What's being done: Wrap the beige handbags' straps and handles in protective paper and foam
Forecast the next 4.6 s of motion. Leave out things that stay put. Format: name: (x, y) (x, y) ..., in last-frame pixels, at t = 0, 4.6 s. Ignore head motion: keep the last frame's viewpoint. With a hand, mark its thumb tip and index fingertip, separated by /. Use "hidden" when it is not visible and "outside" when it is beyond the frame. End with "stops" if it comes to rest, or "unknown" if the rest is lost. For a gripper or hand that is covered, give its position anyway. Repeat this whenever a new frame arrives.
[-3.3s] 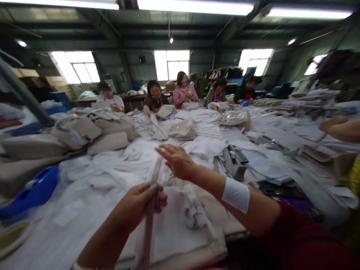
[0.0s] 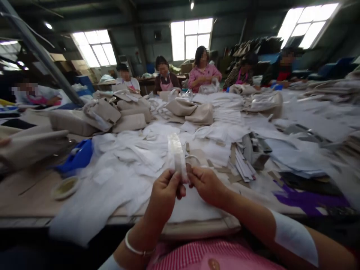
left hand: (181, 174)/(182, 182) (179, 185)/(177, 192)
right hand: (186, 174)/(187, 183) (177, 188)/(183, 194)

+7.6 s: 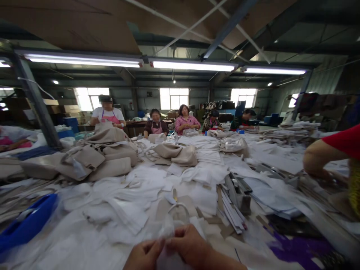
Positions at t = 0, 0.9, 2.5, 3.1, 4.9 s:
beige handbag strap in white wrapping: (167, 234) (170, 235) (168, 241) (180, 255) (168, 235)
left hand: (169, 235)/(164, 255) (173, 250)/(175, 263) outside outside unknown
right hand: (168, 245)/(170, 248) (171, 239)/(176, 246) (164, 239)/(176, 247) (169, 250)/(175, 253) (188, 222)/(185, 219)

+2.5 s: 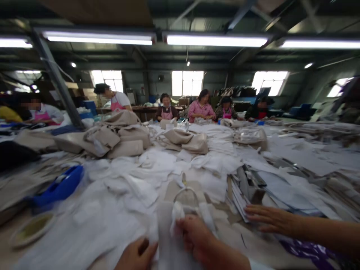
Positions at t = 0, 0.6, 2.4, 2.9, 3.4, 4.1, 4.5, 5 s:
beige handbag strap in white wrapping: (178, 219) (189, 233) (178, 214) (178, 220) (178, 226) stops
left hand: (158, 240)/(152, 255) (177, 253)/(180, 257) unknown
right hand: (175, 217)/(185, 226) (178, 226)/(183, 230) (199, 206)/(195, 202) unknown

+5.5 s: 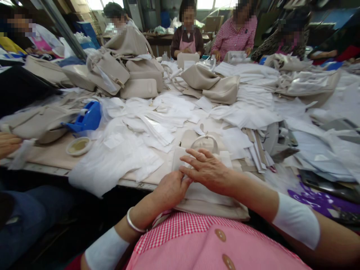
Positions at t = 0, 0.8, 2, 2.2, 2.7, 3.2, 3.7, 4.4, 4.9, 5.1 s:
beige handbag strap in white wrapping: (187, 171) (194, 164) (193, 164) (193, 164) (193, 164) (186, 160) (188, 161) (193, 164) stops
narrow beige paper strip: hidden hidden (247, 163) (258, 156) (269, 170) (206, 159) (204, 158) (206, 192) (201, 192) hidden
left hand: (192, 176)/(188, 180) (192, 173)/(190, 181) (193, 172)/(189, 182) (193, 173)/(187, 184) (193, 171)/(187, 183) (185, 167)/(186, 178) (188, 169)/(185, 181) (189, 175)/(184, 182) stops

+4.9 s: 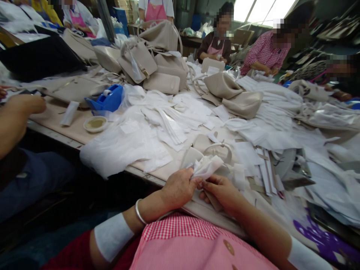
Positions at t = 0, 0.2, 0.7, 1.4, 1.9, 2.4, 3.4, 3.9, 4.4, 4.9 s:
beige handbag strap in white wrapping: (206, 168) (207, 169) (208, 168) (207, 167) (199, 172) (197, 178) stops
left hand: (200, 177)/(194, 183) (201, 178)/(194, 183) (203, 179)/(197, 184) (205, 176)/(197, 186) (205, 181)/(194, 190) (207, 185)/(199, 186) (205, 185)/(197, 189) (205, 184)/(196, 188) (203, 183)/(195, 190) (202, 185)/(199, 190)
right hand: (200, 181)/(198, 183) (200, 180)/(200, 183) (201, 178)/(202, 175) (204, 187)/(198, 177) (209, 178)/(207, 182) (199, 174)/(199, 178) (200, 177)/(198, 178) (199, 177)/(201, 181) (198, 184)/(199, 184) (203, 184)/(196, 177)

